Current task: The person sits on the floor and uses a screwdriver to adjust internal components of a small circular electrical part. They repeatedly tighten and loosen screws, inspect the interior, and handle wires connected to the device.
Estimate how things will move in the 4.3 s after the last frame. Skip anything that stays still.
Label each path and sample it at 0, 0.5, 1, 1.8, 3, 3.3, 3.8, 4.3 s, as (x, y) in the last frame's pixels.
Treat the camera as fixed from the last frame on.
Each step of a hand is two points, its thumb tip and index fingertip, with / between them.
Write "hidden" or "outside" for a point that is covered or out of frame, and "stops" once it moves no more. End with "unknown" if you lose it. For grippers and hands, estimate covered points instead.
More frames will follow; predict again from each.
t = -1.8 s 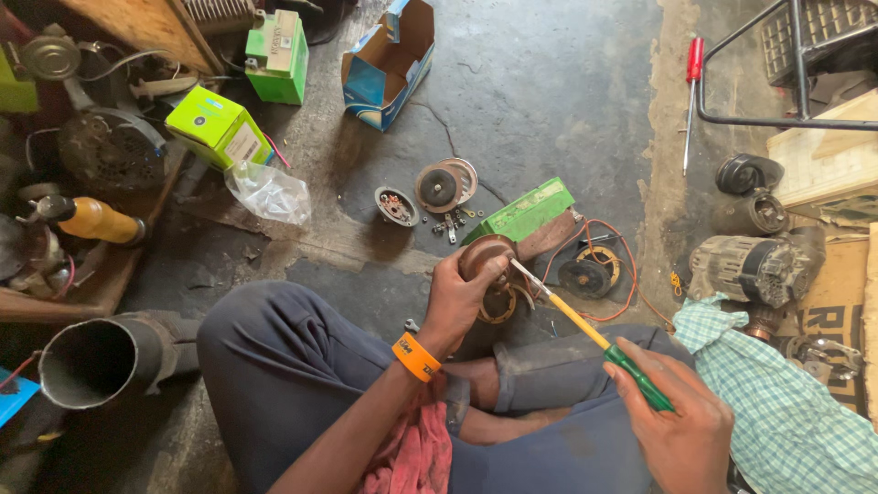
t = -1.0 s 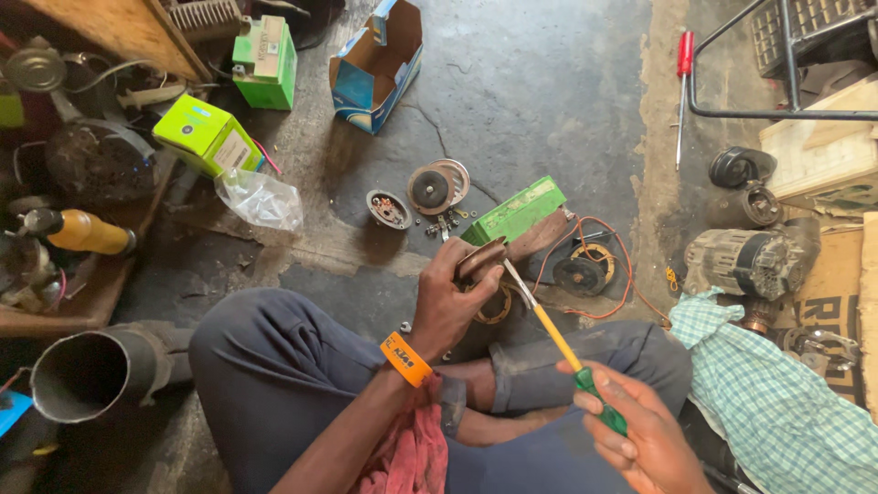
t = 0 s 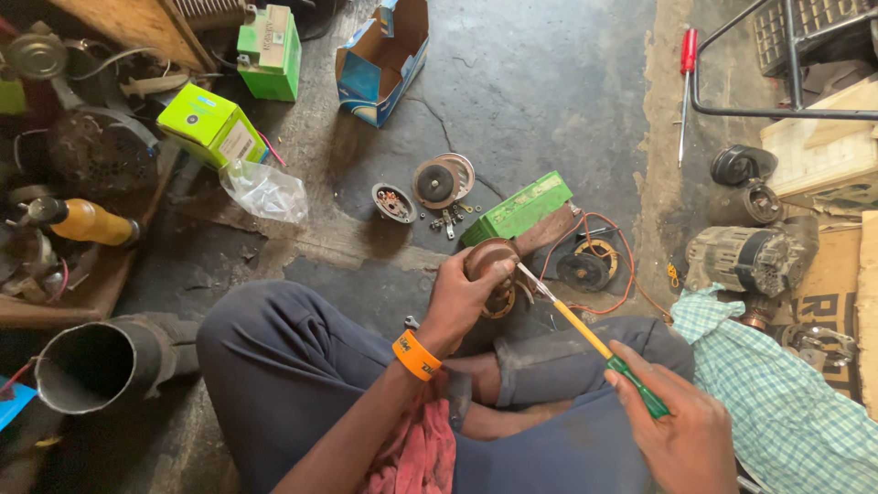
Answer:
round rusty horn housing: (491, 261) (492, 260) (491, 263) (489, 264) (539, 289) (553, 313) (513, 276) (514, 277)
green and yellow screwdriver: (604, 351) (603, 354) (600, 354) (605, 351) (578, 400) (604, 404) (640, 383) (630, 371)
left hand: (509, 266)/(509, 258) (511, 267)/(509, 257) (510, 276)/(506, 261) (508, 274)/(510, 265) (543, 312)/(546, 276) (549, 336)/(564, 293) (530, 285)/(531, 272) (530, 287)/(533, 279)
right hand: (616, 380)/(620, 342) (613, 382)/(617, 346) (609, 381)/(613, 347) (617, 382)/(620, 344) (610, 433)/(571, 417) (614, 439)/(614, 407) (652, 416)/(665, 389) (647, 405)/(653, 379)

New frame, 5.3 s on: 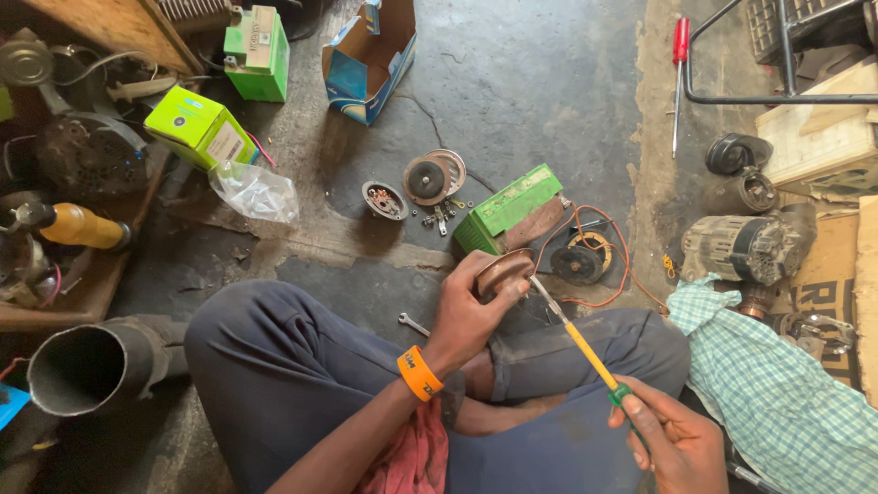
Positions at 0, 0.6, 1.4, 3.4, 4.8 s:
round rusty horn housing: (506, 273) (506, 274) (512, 279) (516, 297) (512, 291)
green and yellow screwdriver: (605, 375) (601, 373) (605, 386) (581, 414) (594, 409)
left hand: (524, 286)/(516, 267) (524, 291)/(521, 261) (529, 297)/(520, 269) (528, 320)/(531, 279) (531, 309)/(531, 282)
right hand: (630, 403)/(617, 382) (626, 405)/(611, 381) (639, 414)/(622, 387) (605, 472)/(588, 441) (634, 458)/(594, 437)

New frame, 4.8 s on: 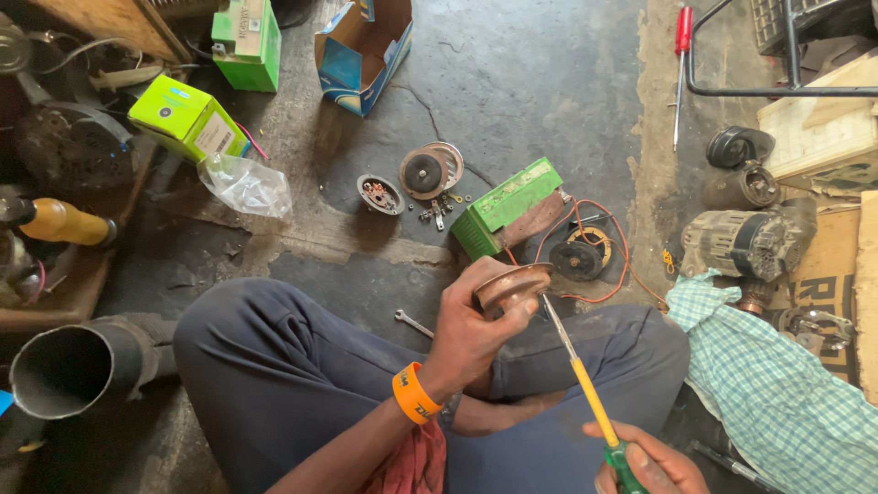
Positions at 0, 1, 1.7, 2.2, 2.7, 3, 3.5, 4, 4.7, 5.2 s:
round rusty horn housing: (513, 288) (501, 286) (511, 284) (497, 268) (473, 267) (467, 271) (495, 283) (497, 292) (487, 292) (483, 294)
green and yellow screwdriver: (597, 408) (610, 377) (407, 263) stops
left hand: (533, 306)/(533, 279) (517, 298)/(516, 260) (512, 311)/(514, 255) (503, 298)/(490, 220) (468, 265)/(465, 240) (486, 277)/(486, 255) (505, 287)/(513, 244) (508, 295)/(519, 263) (498, 293)/(504, 266) (500, 304)/(503, 278)
right hand: (637, 454)/(596, 433) (610, 405)/(616, 369) (454, 320)/(465, 283) (529, 264)/(500, 249) (502, 279)/(493, 247) (489, 288)/(487, 253) (506, 294)/(521, 262) (505, 295)/(526, 263) (504, 306)/(507, 274) (512, 300)/(508, 285)

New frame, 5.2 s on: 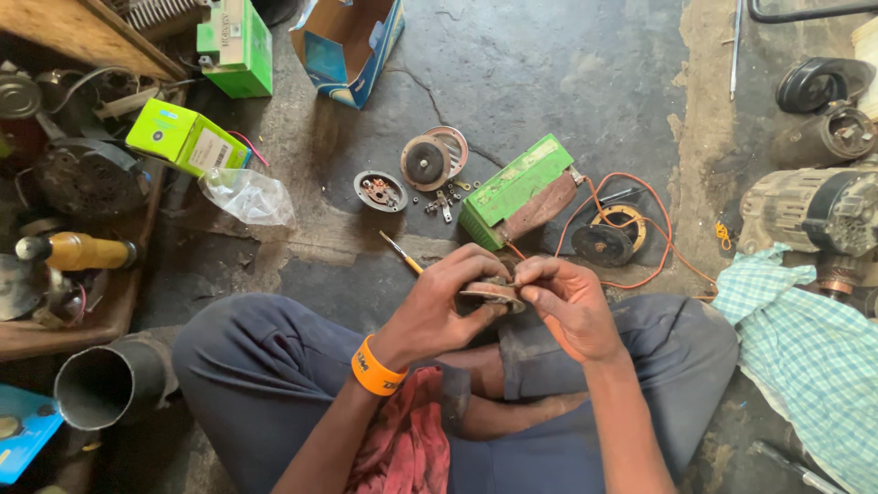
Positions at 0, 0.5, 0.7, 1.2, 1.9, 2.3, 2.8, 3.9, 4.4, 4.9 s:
round rusty horn housing: (490, 295) (493, 297) (491, 299) (489, 300) (487, 294) (478, 289) (479, 294) (447, 267) (468, 281) (473, 281)
green and yellow screwdriver: (410, 262) (410, 262) (410, 262) (410, 262) (410, 262) (410, 262) (410, 262) (521, 327) (593, 391) (600, 395)
left hand: (503, 310)/(504, 282) (500, 309)/(499, 284) (502, 309)/(499, 279) (504, 308)/(502, 281) (501, 292)/(502, 268) (476, 257)/(505, 289) (486, 284)/(491, 273) (441, 256)/(460, 237) (466, 277)/(485, 256) (490, 298)/(501, 266)
right hand: (530, 296)/(525, 279) (519, 289)/(513, 275) (520, 284)/(511, 273) (520, 276)/(509, 265) (524, 282)/(511, 265) (515, 289)/(514, 281) (508, 281)/(505, 273) (564, 353)/(561, 333) (655, 419)/(661, 375) (670, 429)/(672, 384)

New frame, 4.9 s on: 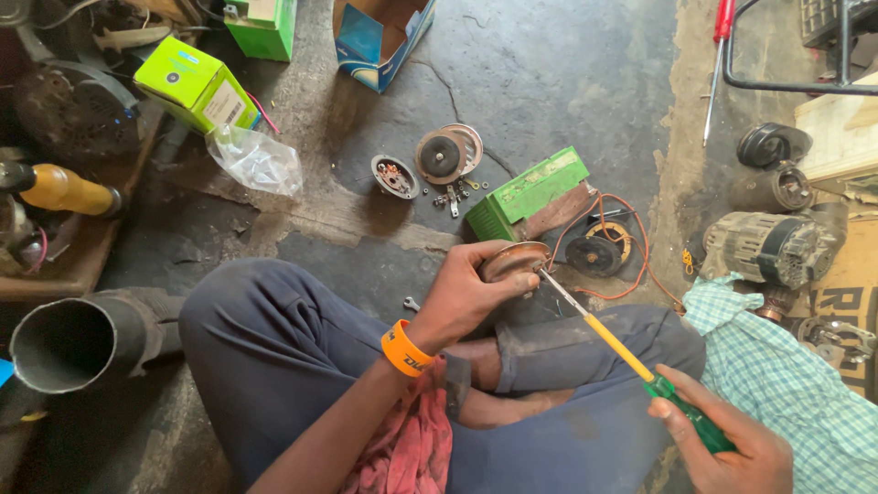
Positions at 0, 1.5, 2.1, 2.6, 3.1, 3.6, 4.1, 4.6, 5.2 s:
round rusty horn housing: (516, 265) (566, 286) (565, 283) (519, 268) (415, 188) (437, 200) (439, 208) (451, 217) (513, 257)
green and yellow screwdriver: (639, 369) (607, 402) (586, 403) (535, 442) (513, 475) stops
left hand: (535, 281)/(541, 255) (552, 320)/(581, 284) (557, 322)/(569, 289) (531, 286)/(526, 254) (405, 182)/(409, 166) (439, 197)/(438, 181) (445, 202)/(443, 191) (457, 212)/(456, 200) (518, 266)/(510, 245)
right hand: (665, 410)/(669, 372) (616, 445)/(614, 420) (588, 446)/(578, 424) (566, 483)/(560, 466) (551, 490)/(550, 474) (527, 280)/(523, 272) (542, 279)/(530, 267) (531, 282)/(527, 275) (586, 291)/(584, 280)

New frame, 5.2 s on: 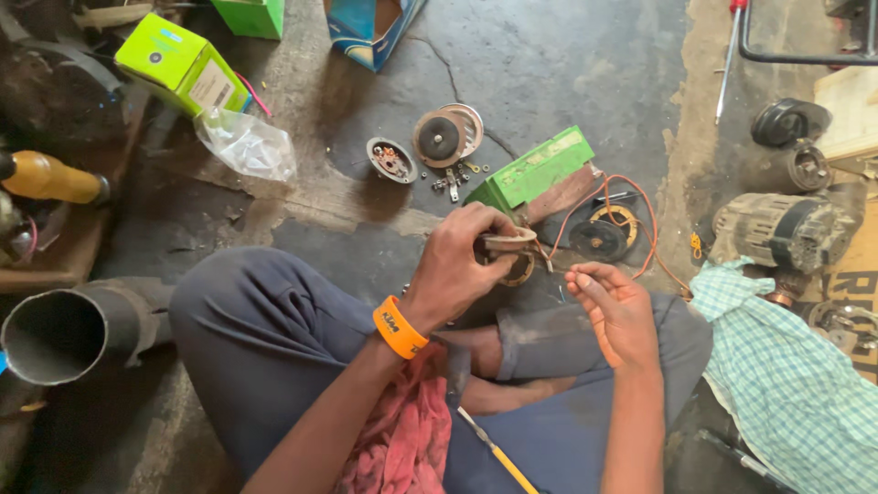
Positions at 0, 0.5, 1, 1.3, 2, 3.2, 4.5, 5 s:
round rusty horn housing: (509, 246) (547, 276) (554, 285) (554, 290) (550, 288) (553, 300) (505, 234) (469, 202)
left hand: (514, 254)/(507, 233) (537, 305)/(558, 266) (547, 318)/(563, 292) (545, 321)/(562, 298) (543, 321)/(558, 298) (543, 330)/(568, 303) (503, 259)/(504, 231) (477, 220)/(472, 189)
right hand: (583, 281)/(580, 269) (596, 294)/(593, 284) (591, 313)/(584, 296) (582, 317)/(578, 302) (575, 317)/(577, 305) (576, 322)/(578, 310) (546, 297)/(539, 295) (418, 318)/(431, 311)

